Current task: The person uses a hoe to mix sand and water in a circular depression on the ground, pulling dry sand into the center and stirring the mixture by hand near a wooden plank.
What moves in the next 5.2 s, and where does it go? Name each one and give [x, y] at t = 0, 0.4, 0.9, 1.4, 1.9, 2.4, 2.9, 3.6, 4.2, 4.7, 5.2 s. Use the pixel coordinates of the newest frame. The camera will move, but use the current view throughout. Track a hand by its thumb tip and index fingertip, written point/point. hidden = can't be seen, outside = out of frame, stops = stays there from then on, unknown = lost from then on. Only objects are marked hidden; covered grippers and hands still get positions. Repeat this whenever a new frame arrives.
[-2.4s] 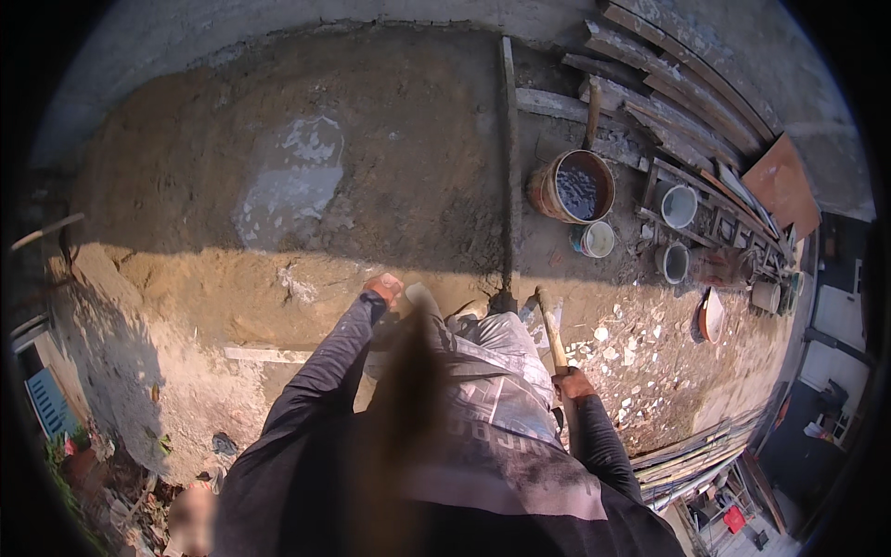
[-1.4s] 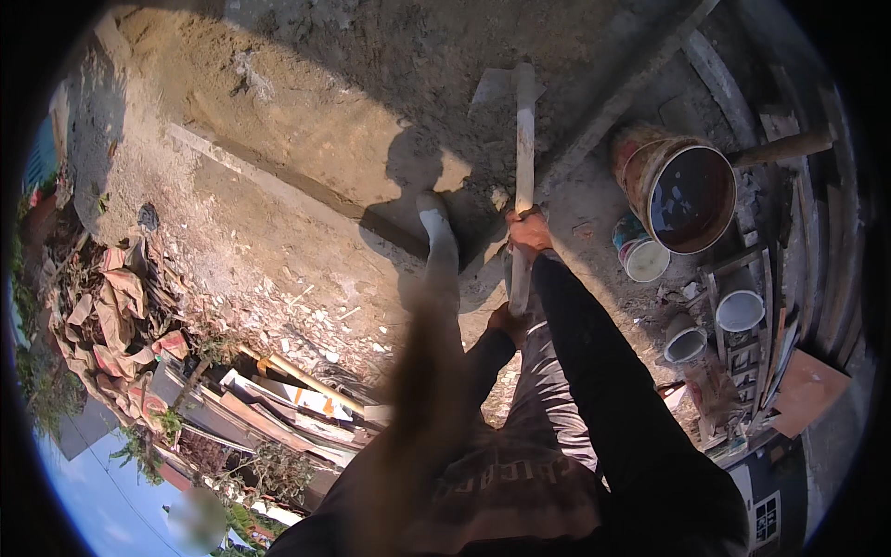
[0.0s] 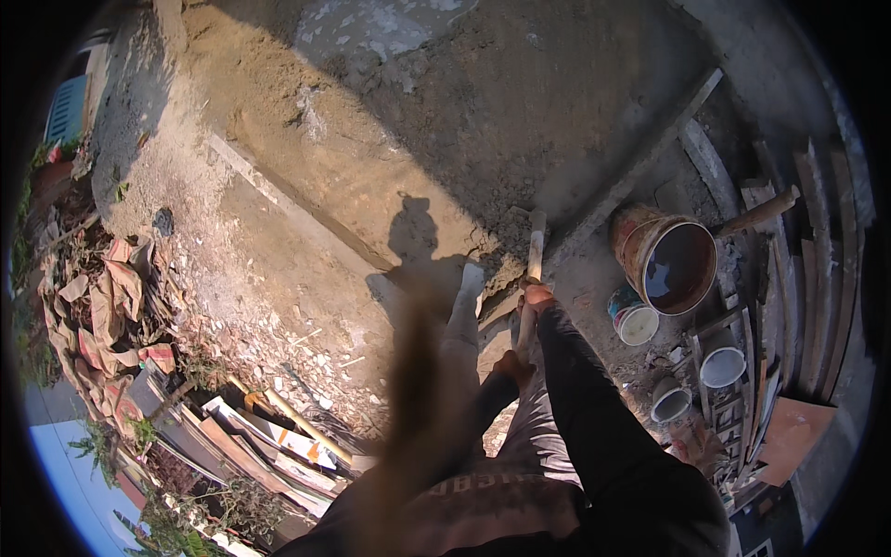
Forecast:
wooden-handled hoe: [533, 272] [493, 237] [311, 101] [613, 240] [518, 316] [529, 277] [294, 127] [177, 98] [232, 48] [194, 69] [228, 35]
left hand: [532, 364]/[513, 362] [487, 265]/[480, 282] [193, 167]/[207, 172] [314, 303]/[331, 279] [208, 239]/[220, 230] unknown
right hand: [517, 283]/[517, 290] [520, 199]/[517, 210] [362, 70]/[362, 78] [613, 207]/[603, 217] [507, 329]/[510, 337] [531, 303]/[539, 312] [322, 181]/[339, 166] [178, 123]/[182, 124] [237, 57]/[254, 55] [202, 88]/[206, 87] [224, 57]/[234, 56]

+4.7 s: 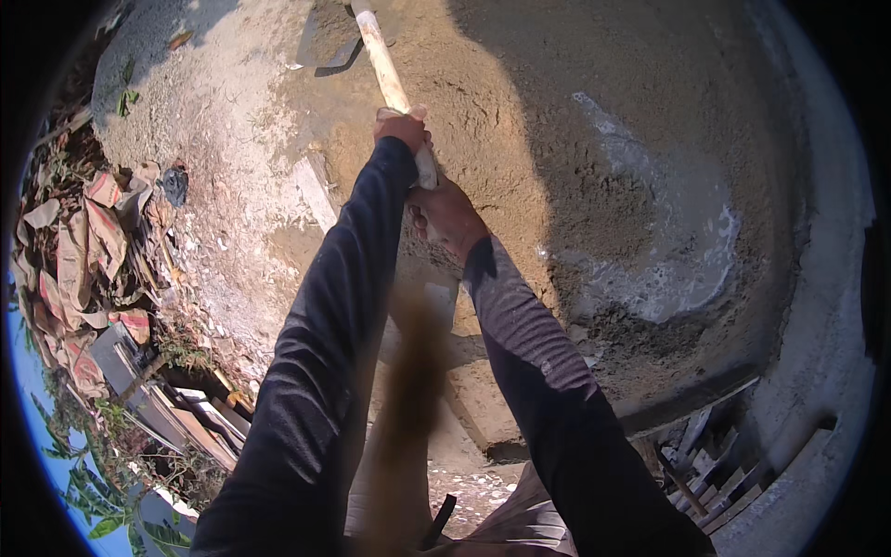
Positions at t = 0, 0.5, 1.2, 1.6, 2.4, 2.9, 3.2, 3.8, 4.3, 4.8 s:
wooden-handled hoe: [394, 91] [553, 177] [384, 171] [456, 239] [374, 193] [392, 295] [437, 313] [522, 370] [362, 302] [485, 351]
left hand: [435, 114]/[435, 124] [604, 277]/[579, 265] [408, 179]/[405, 191] [472, 243]/[484, 249] [417, 229]/[416, 236] [426, 312]/[430, 322] [485, 322]/[486, 327] [582, 451]/[567, 433] [411, 311]/[413, 319] [519, 356]/[517, 359]
right hand: [415, 200]/[422, 197] [572, 382]/[576, 370] [393, 272]/[400, 268] [509, 362]/[514, 352] [406, 338]/[421, 324] [425, 392]/[438, 380] [491, 415]/[499, 405] [557, 518]/[572, 500] [402, 387]/[417, 376] [521, 438]/[525, 431]

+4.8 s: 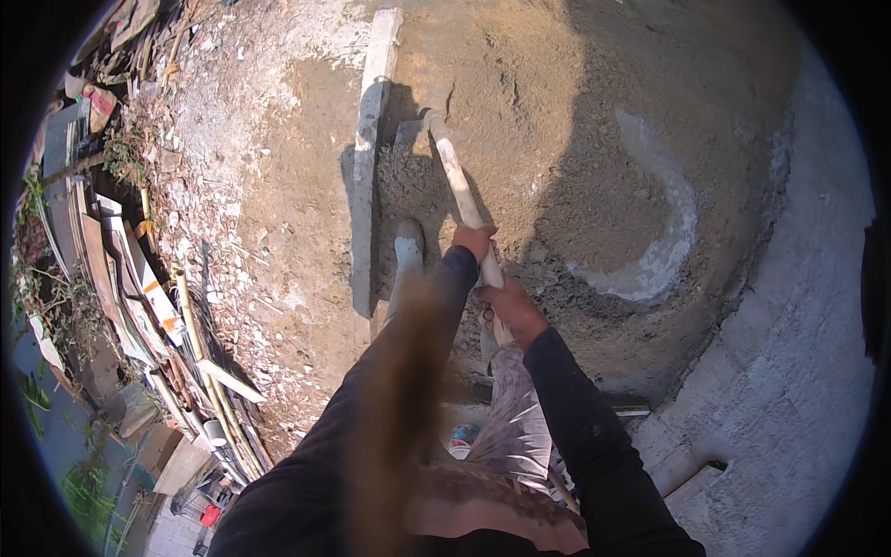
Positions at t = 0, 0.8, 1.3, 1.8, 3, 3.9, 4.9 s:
wooden-handled hoe: [465, 202] [469, 228] [381, 150] [389, 270] [468, 284] [470, 130] [618, 129]
left hand: [486, 227]/[480, 233] [502, 271]/[485, 261] [398, 162]/[395, 177] [411, 293]/[408, 303] [487, 282]/[486, 287] [499, 165]/[495, 174] [657, 191]/[641, 197]
right hand: [474, 294]/[477, 291] [482, 346]/[485, 333] [360, 224]/[376, 219] [389, 350]/[398, 346] [507, 338]/[510, 333] [485, 261]/[481, 251] [614, 301]/[621, 281]

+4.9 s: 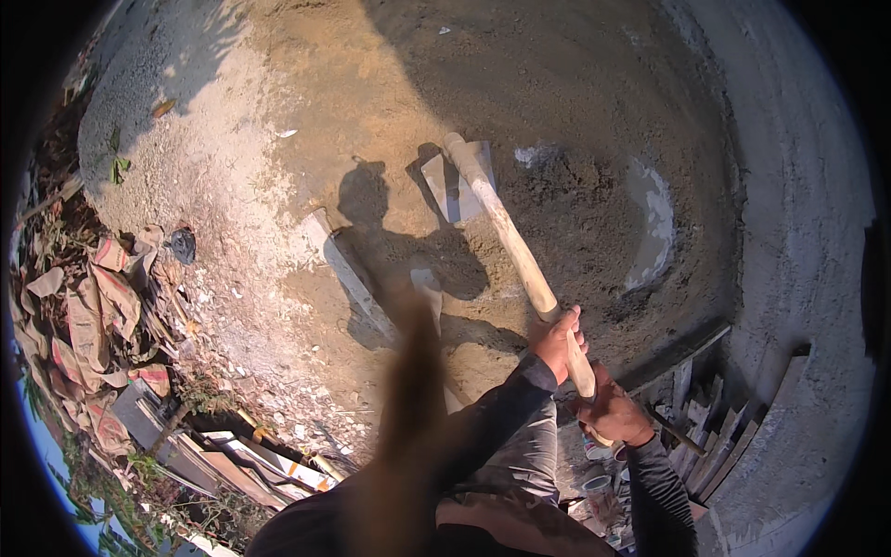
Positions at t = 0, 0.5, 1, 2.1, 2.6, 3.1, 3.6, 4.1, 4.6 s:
wooden-handled hoe: [523, 265] [461, 208] [572, 270] [754, 368] [536, 484] [490, 518] [603, 488] [612, 455] [573, 462]
left hand: [573, 307]/[565, 314] [479, 200]/[478, 204] [600, 361]/[590, 344] [401, 412]/[399, 405] [343, 395]/[342, 390] [579, 426]/[582, 397] [468, 406]/[466, 401] [490, 484]/[487, 475] [588, 510]/[583, 502]
right hand: [567, 409]/[576, 384] [505, 261]/[509, 263] [568, 419]/[572, 387] [696, 434]/[706, 412] [529, 484]/[532, 483] [478, 510]/[479, 513] [578, 505]/[580, 503] [605, 458]/[602, 461] [583, 454]/[578, 455]

